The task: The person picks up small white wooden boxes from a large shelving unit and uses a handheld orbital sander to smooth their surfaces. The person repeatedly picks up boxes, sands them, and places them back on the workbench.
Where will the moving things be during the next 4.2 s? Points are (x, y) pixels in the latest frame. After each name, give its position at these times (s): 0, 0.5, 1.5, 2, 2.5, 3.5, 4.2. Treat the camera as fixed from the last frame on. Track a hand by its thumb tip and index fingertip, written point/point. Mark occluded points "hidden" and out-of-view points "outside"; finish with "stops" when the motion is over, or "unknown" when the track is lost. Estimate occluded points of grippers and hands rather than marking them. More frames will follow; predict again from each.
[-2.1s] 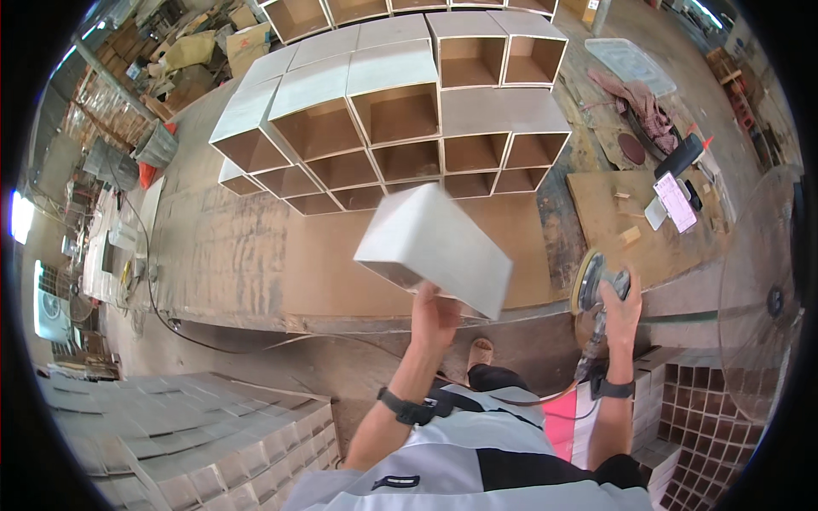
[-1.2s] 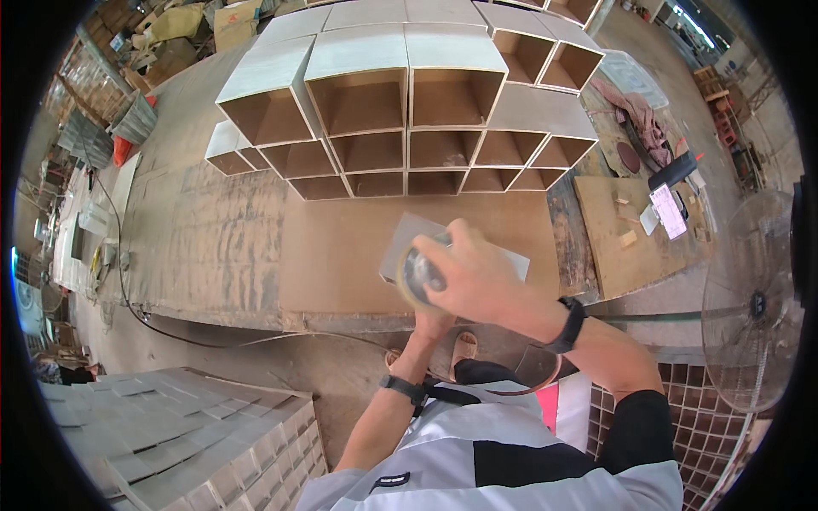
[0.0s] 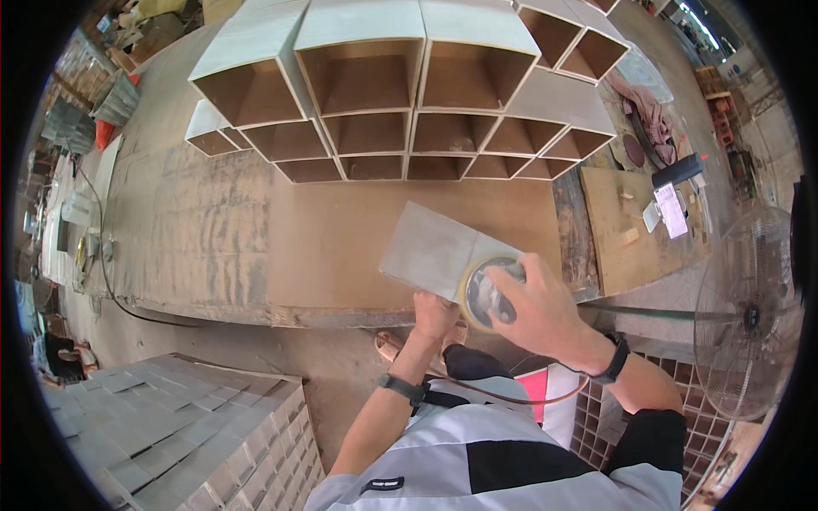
handheld orbital sander: (492, 293) (498, 260) (586, 232) (618, 298) (623, 287) (637, 279) (542, 232)
small white wooden box: (428, 249) (420, 249) (414, 242) (413, 258) (408, 253) (408, 253) (424, 244)
small white wooden box: (496, 253) (487, 281) (498, 261) (523, 247) (523, 247) (523, 247) (491, 251)
left hand: (461, 290)/(460, 270) (454, 285)/(456, 267) (454, 277)/(455, 264) (428, 273)/(418, 259) (468, 306)/(458, 300) (509, 303)/(490, 288) (466, 267)/(465, 252)
right hand: (498, 299)/(493, 258) (495, 289)/(494, 257) (588, 228)/(599, 197) (626, 299)/(638, 283) (632, 292)/(641, 275) (646, 286)/(657, 264) (554, 239)/(557, 188)

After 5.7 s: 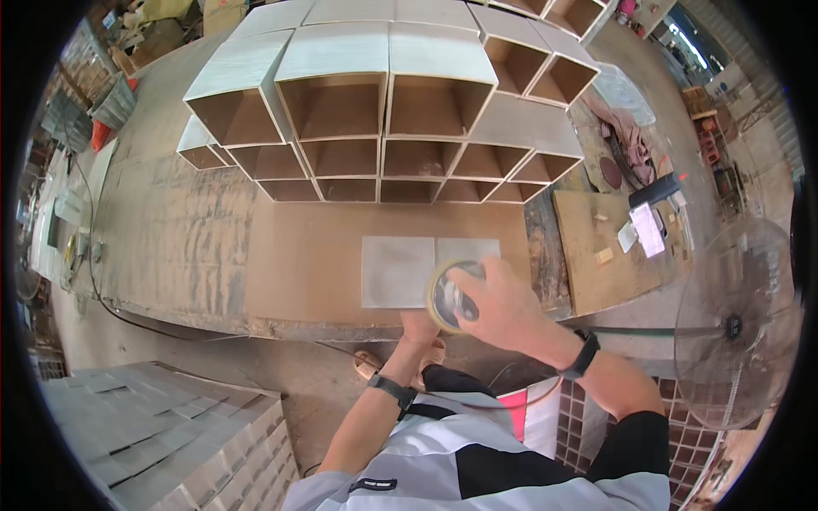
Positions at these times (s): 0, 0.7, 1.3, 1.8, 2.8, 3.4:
handheld orbital sander: (459, 294) (506, 247) (567, 254) (364, 295) (358, 247) (448, 305)
small white wooden box: (397, 272) (390, 264) (445, 282) (470, 273) (456, 306) (443, 270)
small white wooden box: (468, 254) (466, 270) (373, 276) (344, 274) (371, 293) (370, 281)
left hand: (443, 295)/(440, 274) (432, 293)/(426, 280) (388, 289)/(402, 273) (402, 304)/(416, 284) (403, 298)/(414, 284) (397, 297)/(409, 279)
right hand: (469, 287)/(465, 252) (506, 252)/(508, 216) (573, 260)/(588, 220) (376, 303)/(355, 270) (369, 256)/(350, 223) (457, 315)/(444, 282)

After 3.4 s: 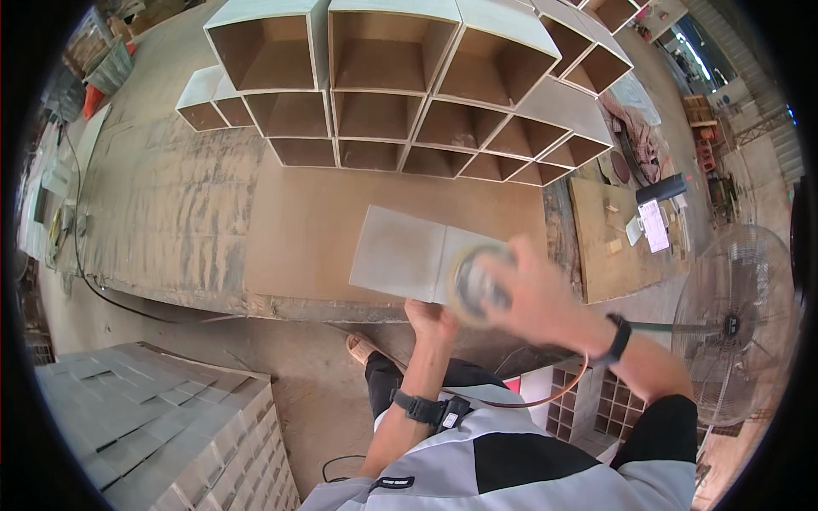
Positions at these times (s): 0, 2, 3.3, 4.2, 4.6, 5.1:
handheld orbital sander: (482, 285) (620, 258) (575, 308) (593, 259) (588, 254) (620, 232)
small white wooden box: (467, 249) (100, 191) (150, 123) (143, 116) stops
small white wooden box: (399, 255) (140, 153) (186, 126) (168, 109) stops
small white wooden box: (390, 38) (390, 38) (390, 38) (366, 31) (374, 43) (384, 269)
small white wooden box: (498, 54) (498, 54) (498, 54) (479, 45) (503, 68) (462, 268)
left hand: (413, 276)/(427, 258) (139, 168)/(139, 179) (169, 144)/(171, 140) (450, 57)/(413, 74) (434, 86)/(425, 91) (429, 291)/(427, 276)
right hand: (489, 296)/(481, 260) (625, 279)/(610, 266) (592, 333)/(577, 309) (620, 273)/(597, 257) (602, 263)/(589, 254) (630, 235)/(623, 193)

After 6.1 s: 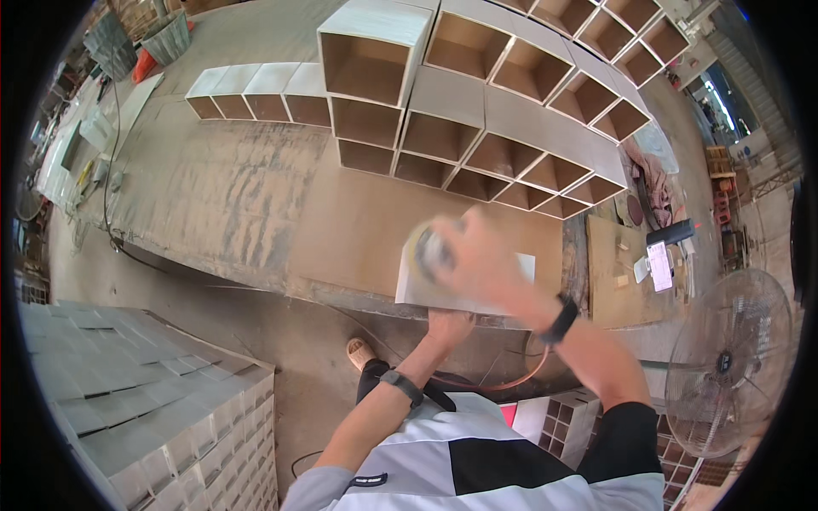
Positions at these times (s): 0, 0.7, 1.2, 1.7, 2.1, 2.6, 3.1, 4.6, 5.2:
handheld orbital sander: (437, 253) (497, 288) (501, 301) (551, 252) (595, 298) (583, 261) (446, 253) (510, 257) (509, 271)
small white wooden box: (418, 278) (427, 273) (423, 271) (409, 262) (450, 292) (485, 281) (489, 300) (487, 295) (482, 290)
small white wooden box: (511, 277) (487, 266) (493, 267) (479, 274) (480, 246) (425, 252) (410, 249) (430, 257) (429, 255)
left hand: (473, 304)/(473, 290) (469, 308)/(469, 285) (466, 300)/(470, 278) (454, 304)/(452, 290) (465, 290)/(468, 277) (432, 300)/(438, 305) (454, 296)/(458, 276) stops
right hand: (436, 266)/(434, 230) (504, 286)/(508, 255) (506, 302)/(509, 272) (549, 250)/(559, 224) (598, 299)/(615, 277) (587, 269)/(603, 233) (453, 264)/(452, 219) (507, 275)/(513, 242) (505, 283)/(512, 253)

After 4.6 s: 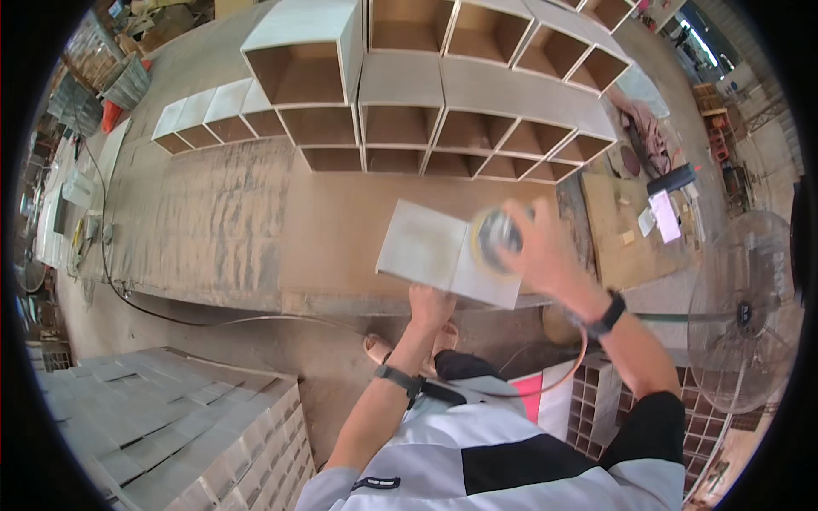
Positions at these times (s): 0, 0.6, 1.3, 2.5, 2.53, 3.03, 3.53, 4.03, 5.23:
handheld orbital sander: (498, 238) (500, 252) (618, 272) (608, 256) (607, 256) (601, 257) (596, 253) (603, 256) (603, 232)
small white wooden box: (487, 275) (482, 271) (465, 260) (459, 246) (459, 246) (459, 246) (459, 246) (467, 249) (446, 215)
small white wooden box: (422, 245) (420, 245) (401, 242) (382, 238) (379, 240) (379, 238) (383, 240) (383, 240) (385, 211)
left hand: (450, 286)/(453, 264) (448, 281)/(451, 261) (431, 280)/(432, 270) (417, 279)/(405, 266) (422, 280)/(406, 260) (371, 251)/(365, 233) (460, 302)/(434, 293) (483, 272)/(475, 269) (424, 243)/(408, 228)
right hand: (498, 256)/(499, 221) (497, 265)/(500, 232) (636, 278)/(636, 264) (629, 259)/(607, 254) (630, 261)/(608, 255) (621, 260)/(598, 259) (618, 257)/(595, 255) (624, 262)/(602, 258) (577, 214)/(561, 198)

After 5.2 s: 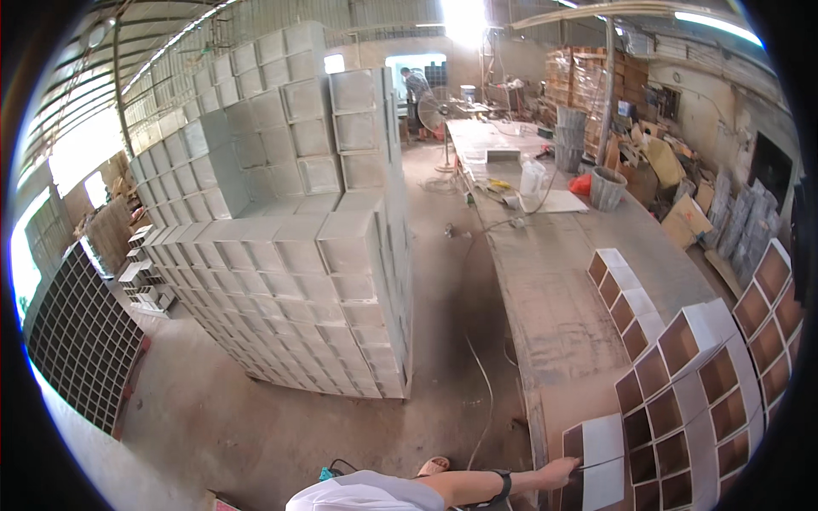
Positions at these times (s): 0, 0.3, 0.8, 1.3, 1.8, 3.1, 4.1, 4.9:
handheld orbital sander: outside outside (609, 464) (589, 452) (617, 470) outside (632, 487) (608, 435)
small white wooden box: (597, 483) (591, 492) outside outside outside (584, 504) (580, 447) (573, 447)
small white wooden box: (594, 441) (586, 447) (585, 455) (591, 449) (585, 462) (581, 456) (579, 495) (576, 498)
left hand: (572, 477)/(581, 462) (553, 486)/(555, 484) (565, 499)/(576, 489) (558, 504)/(571, 495) (560, 502)/(566, 497) (554, 495)/(552, 492) (566, 466)/(578, 470) (564, 470)/(575, 474)

